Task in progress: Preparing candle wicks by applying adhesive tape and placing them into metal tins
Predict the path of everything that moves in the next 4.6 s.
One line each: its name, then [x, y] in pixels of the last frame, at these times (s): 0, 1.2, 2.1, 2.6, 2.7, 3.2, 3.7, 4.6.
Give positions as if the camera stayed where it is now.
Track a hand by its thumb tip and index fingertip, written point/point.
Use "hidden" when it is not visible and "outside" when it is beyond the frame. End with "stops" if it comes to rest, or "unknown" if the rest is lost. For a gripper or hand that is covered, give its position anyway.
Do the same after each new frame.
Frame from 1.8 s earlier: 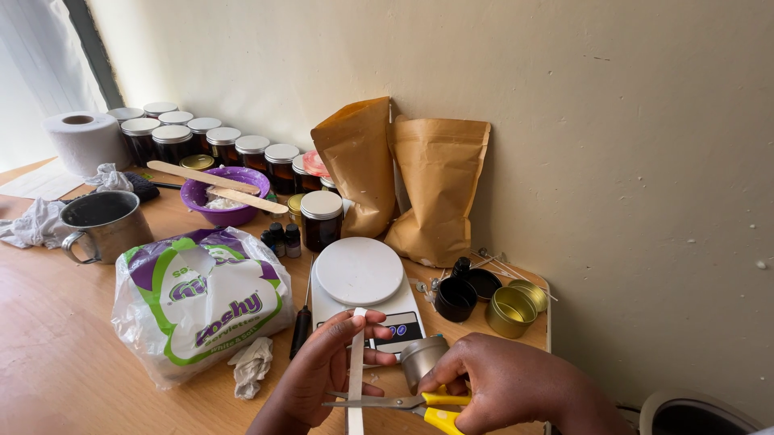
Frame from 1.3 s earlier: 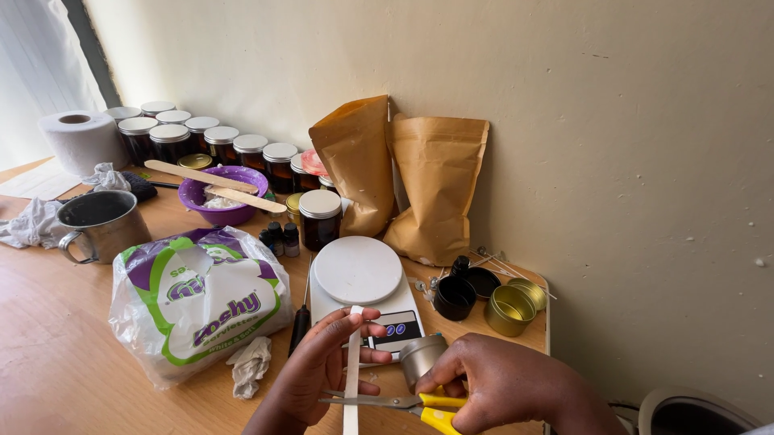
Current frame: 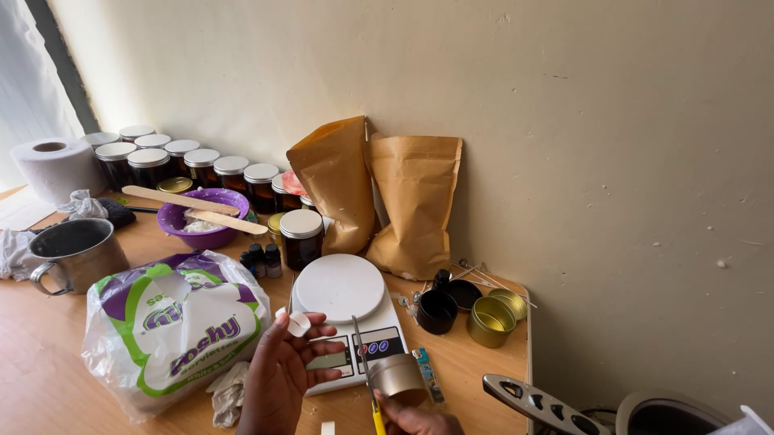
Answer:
yellow-handled scissors: [373, 396] [311, 386] [315, 379] [314, 381] [313, 381] [315, 371] stops
strip of white tape: [295, 323] [299, 339] [299, 340] [299, 338] [297, 337] [298, 337] [300, 339] [291, 345]
left hand: [280, 316]/[323, 318] [295, 336]/[321, 354] [299, 336]/[319, 356] [299, 334]/[316, 359] [297, 333]/[318, 358] [297, 334]/[318, 355] [302, 335]/[319, 362] [288, 349]/[312, 350]
right hand: [377, 390]/[382, 417] [325, 406]/[320, 385] [316, 406]/[328, 377] [322, 400]/[330, 378] [323, 391]/[329, 380] [326, 391]/[326, 378] [323, 390]/[326, 389] [333, 389]/[328, 383]

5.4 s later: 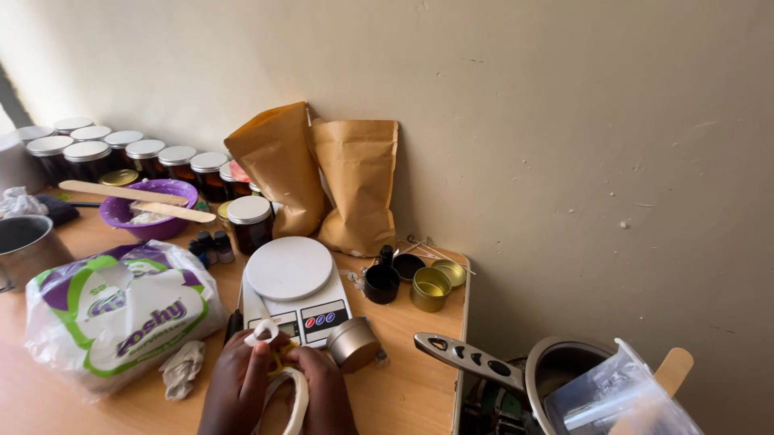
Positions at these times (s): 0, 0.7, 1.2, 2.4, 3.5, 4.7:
yellow-handled scissors: [282, 353] [282, 350] [282, 350] [287, 346] [308, 331] [303, 329]
roll of white tape: [282, 402] outside [339, 398] [352, 340] [352, 345] hidden
strip of white tape: [262, 332] [260, 346] [284, 335] [284, 326] [298, 348] [327, 376]
left hand: [261, 344]/[289, 343] [258, 353]/[280, 341] [288, 344]/[272, 321] [291, 332]/[271, 314] [304, 360]/[293, 334] [331, 394]/[311, 355]
right hand: [285, 373]/[279, 357] [326, 395]/[313, 381] [357, 379]/[343, 357] [343, 359]/[341, 351] [347, 363]/[342, 357] [324, 408]/[336, 375]

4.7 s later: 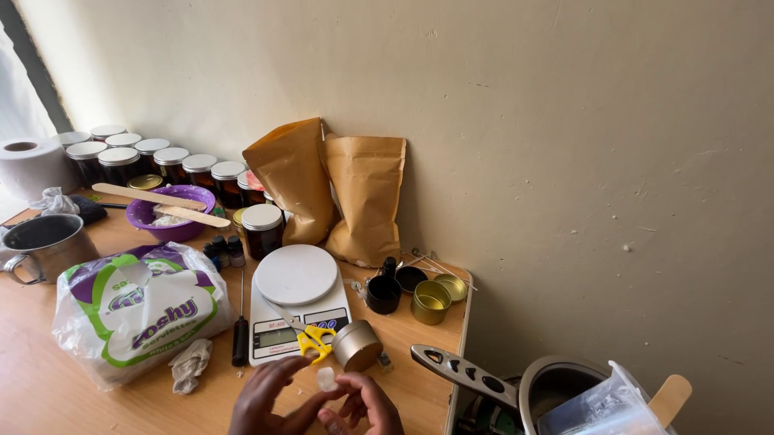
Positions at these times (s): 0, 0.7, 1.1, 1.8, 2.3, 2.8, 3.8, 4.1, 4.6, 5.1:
strip of white tape: [327, 379] [351, 367] [365, 350] [363, 332] [352, 328] [351, 333] [351, 357] [355, 361] stops
left hand: [330, 397]/[312, 358] [348, 381]/[353, 354] [345, 376]/[351, 364] [355, 339]/[355, 335] [334, 337]/[335, 342] [330, 342]/[327, 342] [320, 353]/[314, 370] [324, 362]/[321, 368] [328, 368]/[326, 367] [332, 366]/[332, 370]
right hand: [322, 410]/[335, 379] [352, 371]/[350, 357] [380, 346]/[372, 330] [355, 331]/[368, 339] [373, 311]/[368, 324] [374, 316]/[370, 326] [381, 346]/[372, 343] [385, 346]/[376, 348] [389, 344]/[380, 346] [391, 344]/[384, 345]

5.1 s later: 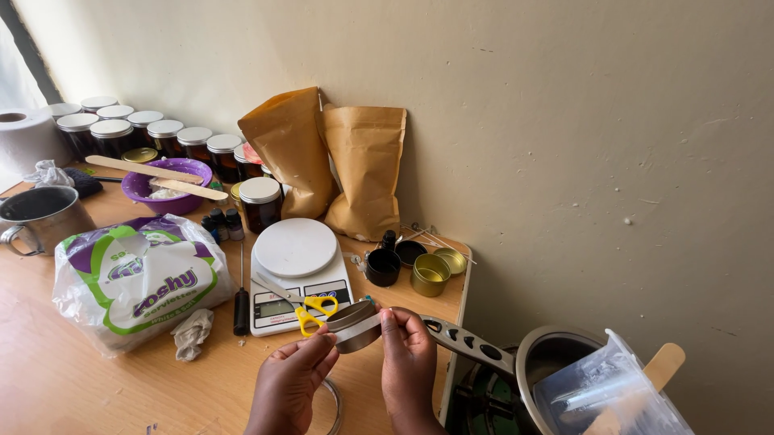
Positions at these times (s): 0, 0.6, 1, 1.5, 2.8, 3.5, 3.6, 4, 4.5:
strip of white tape: [357, 329] [357, 329] [354, 333] [354, 337] [366, 350] [358, 356] [358, 353] [353, 354] [345, 353]
round bronze metal tin: [354, 326] [354, 329] [352, 330] [345, 335] [366, 348] [357, 353] [359, 350] [355, 352] [347, 347]
left hand: [329, 336]/[330, 340] [328, 337]/[329, 340] [329, 343]/[323, 323] [347, 343]/[340, 328] [342, 360]/[342, 346] [348, 380]/[353, 318] [353, 372]/[361, 318] [346, 373]/[357, 318] [334, 367]/[352, 322]
right hand: [388, 314]/[381, 315] [388, 316]/[381, 316] [384, 316]/[377, 316] [375, 323]/[371, 327] [393, 342]/[373, 330] [388, 345]/[380, 324] [385, 346]/[380, 320] [386, 345]/[376, 319] [362, 355]/[372, 349]

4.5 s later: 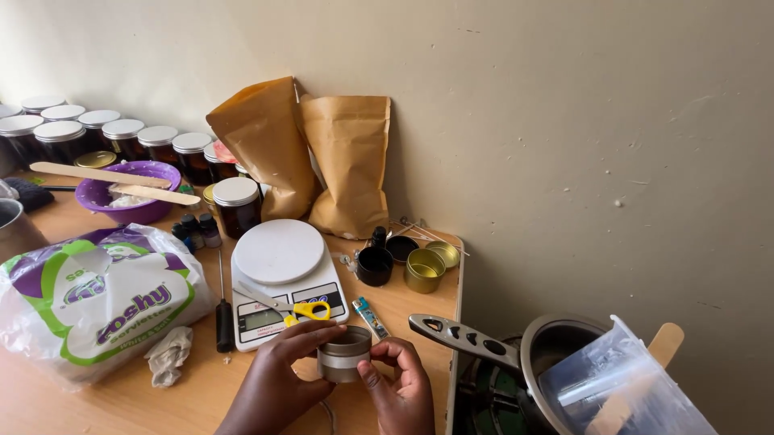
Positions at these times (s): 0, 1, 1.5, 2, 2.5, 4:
strip of white tape: [343, 361] [341, 356] [343, 353] [300, 420] [330, 374] [366, 355]
round bronze metal tin: [345, 354] [341, 353] [342, 352] [328, 347] [339, 355] [335, 360]
left hand: [332, 378]/[350, 328] [337, 373]/[340, 321] [343, 371]/[341, 323] [330, 368]/[331, 324] [351, 381]/[347, 371] [272, 312]/[277, 330]
right hand: [362, 361]/[371, 353] [371, 356]/[369, 357] [381, 355]/[376, 358] [333, 418]/outside [350, 378]/[344, 374] [373, 363]/[373, 372]

